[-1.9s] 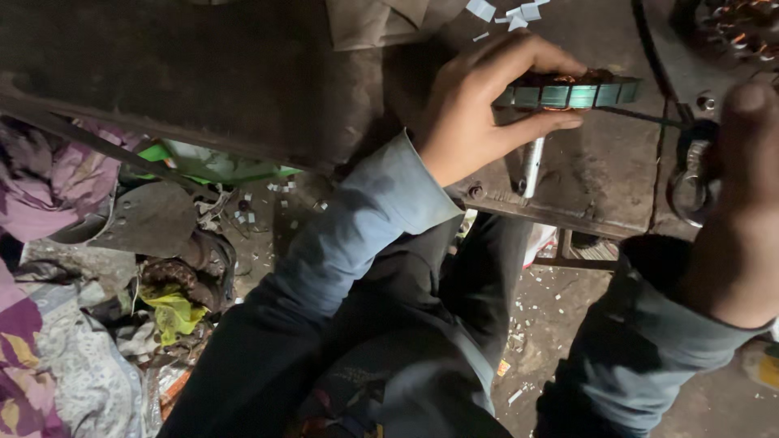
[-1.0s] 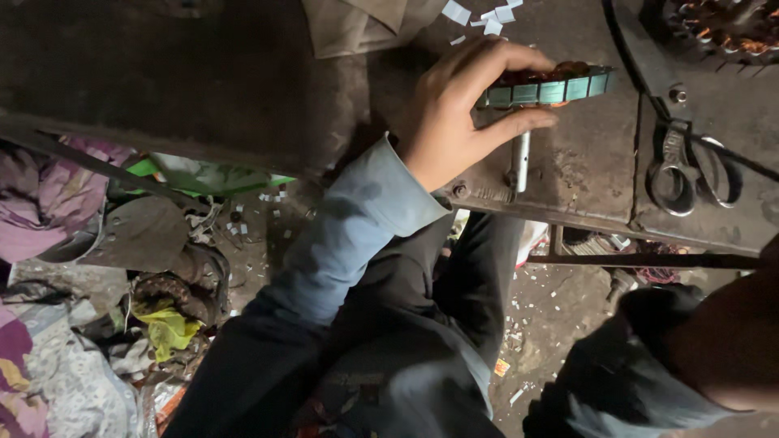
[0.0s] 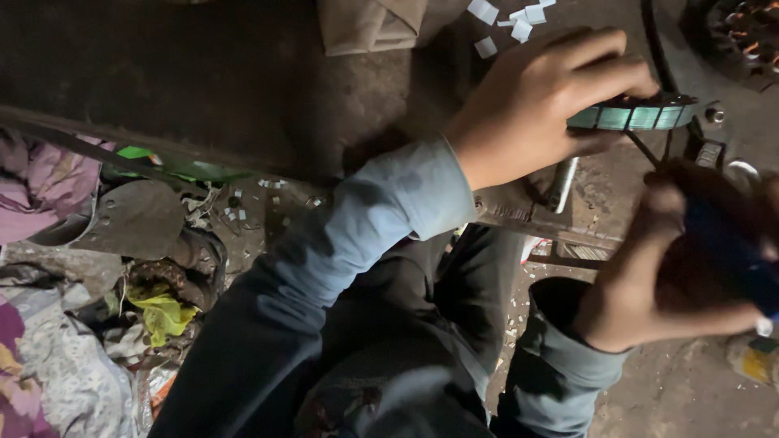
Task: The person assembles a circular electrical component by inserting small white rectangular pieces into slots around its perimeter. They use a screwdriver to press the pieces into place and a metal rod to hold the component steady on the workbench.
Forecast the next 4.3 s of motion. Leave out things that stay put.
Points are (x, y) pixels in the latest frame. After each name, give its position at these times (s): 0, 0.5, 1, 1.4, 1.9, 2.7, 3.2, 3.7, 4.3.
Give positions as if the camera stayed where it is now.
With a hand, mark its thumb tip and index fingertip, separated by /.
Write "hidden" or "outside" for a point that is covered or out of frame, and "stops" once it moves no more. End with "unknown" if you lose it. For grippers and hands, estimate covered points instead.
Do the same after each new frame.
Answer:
green-rimmed stator with copper coils and metal shaft: (623, 114) (617, 114) (631, 115) (625, 124) (630, 120) (607, 123) (615, 124) (620, 126) (632, 100)
blue-handled screwdriver: (694, 213) (710, 204) (672, 224) (643, 189) (689, 177) (739, 164) outside outside outside
left hand: (619, 141)/(646, 84) (623, 135)/(633, 82) (578, 102)/(646, 71) (595, 138)/(643, 74) (591, 130)/(650, 71) (608, 141)/(618, 95) (617, 143)/(613, 104) (617, 145)/(620, 106) (634, 126)/(636, 85)
right hand: (670, 206)/(778, 237) (702, 194)/outside (693, 167)/outside (719, 186)/(764, 194) (707, 187)/(709, 175) (696, 161)/(756, 158) (689, 152)/(772, 142) (714, 137)/outside outside

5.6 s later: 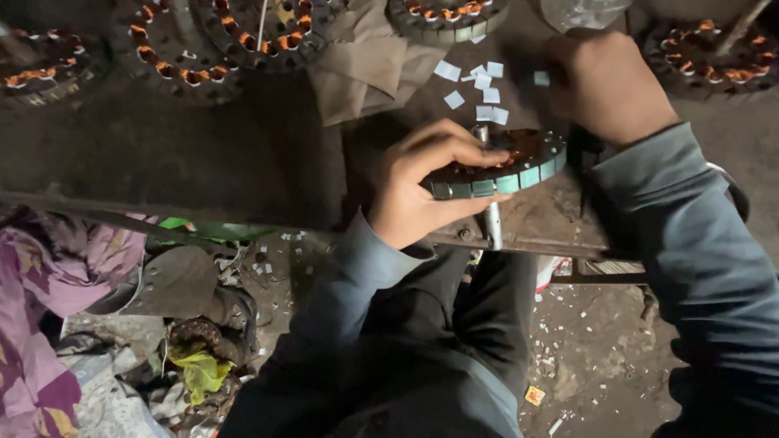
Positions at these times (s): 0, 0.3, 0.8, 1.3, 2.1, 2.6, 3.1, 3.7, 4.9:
green-rimmed stator with copper coils and metal shaft: (497, 168) (503, 166) (503, 169) (504, 168) (507, 176) (509, 175) (511, 173) (509, 174) (517, 178)
small white rectangular piece: (542, 78) (542, 78) (554, 115) (544, 141) (522, 197) (521, 194) hidden hidden hidden
left hand: (495, 198)/(497, 156) (508, 192)/(497, 156) (508, 195)/(496, 161) (514, 191)/(504, 159) (509, 199)/(502, 167) (509, 194)/(506, 164) (508, 188)/(512, 160) (504, 188)/(508, 156) (501, 191)/(508, 159)
right hand: (538, 95)/(529, 55) (556, 112)/(545, 78) (579, 128)/(553, 105) (596, 179)/(613, 182) (544, 222)/(546, 211) (532, 220)/(538, 208) (524, 222)/(526, 199) (527, 212)/(523, 206) (529, 219)/(529, 205)

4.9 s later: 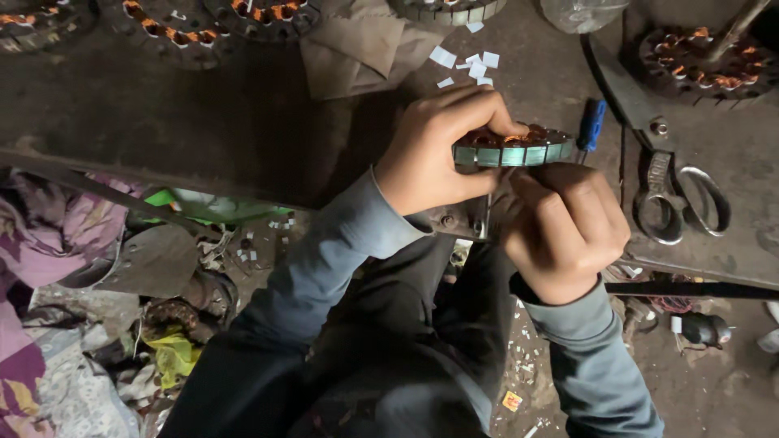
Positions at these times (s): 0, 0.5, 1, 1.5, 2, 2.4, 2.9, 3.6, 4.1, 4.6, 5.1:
green-rimmed stator with copper coils and metal shaft: (511, 148) (516, 155) (520, 158) (527, 159) (527, 156) (514, 164) (511, 162) (517, 166) (524, 162) (524, 154) (522, 161)
blue-handled screwdriver: (587, 144) (587, 144) (587, 144) (587, 144) (587, 144) (587, 144) (587, 144) (623, 215) (537, 244) (531, 232) (533, 232)
left hand: (495, 162)/(504, 128) (504, 164)/(513, 133) (506, 169)/(520, 137) (513, 178)/(528, 143) (517, 175)/(529, 140) (511, 186)/(523, 142) (510, 205)/(510, 144) (520, 209)/(519, 151) (528, 202)/(528, 142) (526, 190)/(531, 138) (526, 191)/(528, 145)
right hand: (521, 192)/(522, 174) (534, 195)/(526, 177) (533, 212)/(535, 183) (534, 209)/(541, 190) (555, 192)/(566, 185) (515, 186)/(554, 150) (545, 185)/(572, 145) (625, 232)/(622, 199) (541, 249)/(551, 219) (531, 249)/(543, 208) (534, 236)/(541, 225)

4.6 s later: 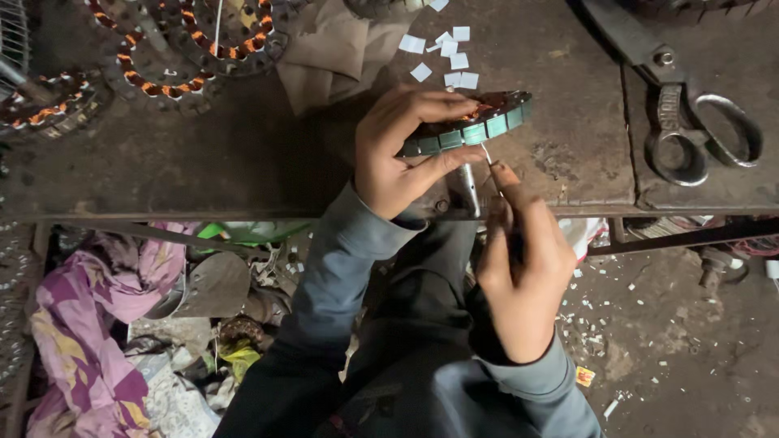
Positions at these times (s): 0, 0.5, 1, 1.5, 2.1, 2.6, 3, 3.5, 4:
green-rimmed stator with copper coils and metal shaft: (466, 125) (466, 133) (466, 133) (468, 134) (462, 133) (466, 141) (462, 188) stops
blue-handled screwdriver: (504, 201) (504, 201) (498, 197) (495, 198) (490, 199) (497, 190) (538, 199) (539, 204) (536, 223)
left hand: (481, 160)/(465, 108) (481, 160)/(464, 116) (480, 167)/(463, 122) (478, 162)/(463, 122) (475, 159)/(458, 118) (474, 163)/(465, 124) (463, 224)/(445, 174) (469, 240)/(447, 180) (466, 212)/(464, 182)
right hand: (504, 218)/(503, 175) (499, 205)/(504, 192) (490, 185)/(486, 215) (487, 187)/(478, 224) (486, 190)/(476, 220) (488, 185)/(475, 213) (465, 220)/(509, 154) (478, 212)/(522, 178) (473, 208)/(523, 180)

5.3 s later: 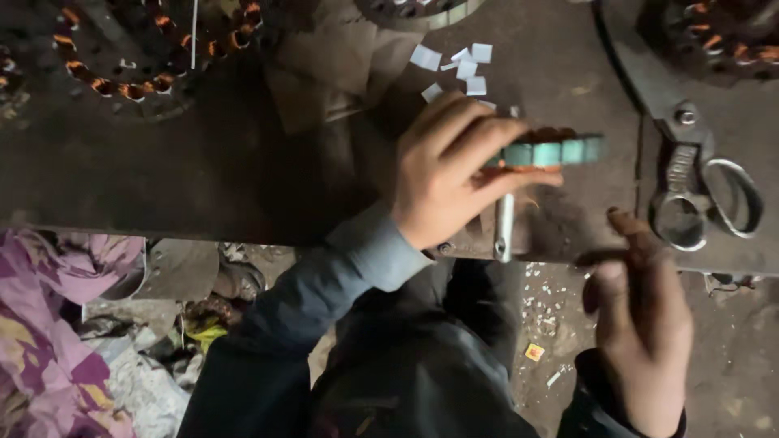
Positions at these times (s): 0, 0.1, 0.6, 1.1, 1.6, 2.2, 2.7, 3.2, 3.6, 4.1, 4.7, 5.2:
green-rimmed stator with copper coils and metal shaft: (536, 150) (535, 145) (535, 127) (530, 125) (541, 115) (531, 123) (517, 122) (520, 119) (523, 114) (439, 84) (406, 92) (389, 90)
blue-handled screwdriver: (602, 258) (599, 268) (678, 231) (619, 188) (655, 150) (699, 154) (493, 185) (642, 163) (751, 147) (633, 113) (607, 110) (586, 108)
left hand: (550, 177)/(519, 126) (537, 170)/(522, 121) (537, 153)/(530, 102) (534, 151)/(531, 109) (545, 134)/(537, 103) (538, 144)/(531, 108) (534, 145)/(519, 104) (507, 147)/(518, 102) (530, 142)/(508, 97) (451, 109)/(407, 76) (427, 111)/(384, 81) (415, 111)/(374, 76)
right hand: (599, 264)/(612, 225) (578, 276)/(607, 227) (711, 263)/(759, 248) (617, 191)/(668, 186) (736, 156)/(759, 161) (748, 166)/outside (442, 219)/(434, 173) (526, 266)/(542, 210) (752, 164)/(778, 170) (615, 154)/(628, 134) (524, 124)/(517, 94) (538, 180)/(526, 152)

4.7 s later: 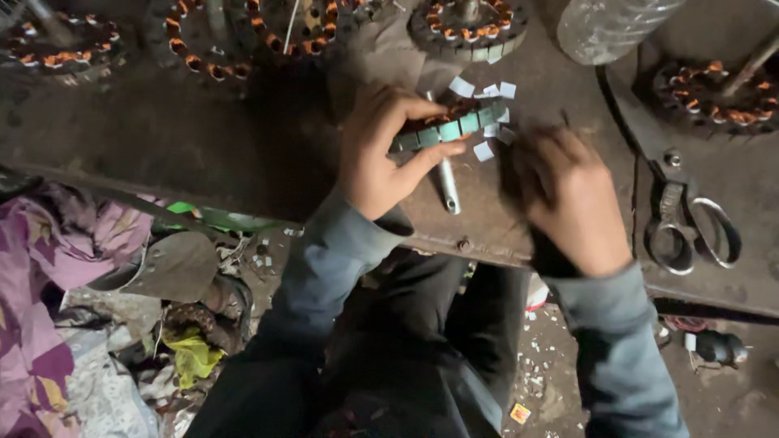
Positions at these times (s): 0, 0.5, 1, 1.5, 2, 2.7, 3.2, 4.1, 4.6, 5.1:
green-rimmed stator with copper coils and metal shaft: (449, 127) (439, 122) (433, 126) (430, 122) (419, 118) stops
small white rectangular piece: hidden (534, 193) (509, 178) (475, 159) (454, 131) hidden hidden (451, 139) (439, 137) (440, 145)
left hand: (460, 145)/(436, 115) (454, 142)/(432, 108) (440, 139)/(433, 113) (436, 143)/(427, 107) (424, 143)/(418, 104) (421, 146)/(413, 115) stops
right hand: (524, 172)/(520, 148) (535, 216)/(526, 192) (537, 283)/(516, 254) (496, 170)/(504, 160) (479, 154)/(469, 139) (458, 161)/(442, 144) (431, 155)/(427, 145) (465, 153)/(464, 148) (457, 159)/(447, 143) (463, 153)/(460, 150)

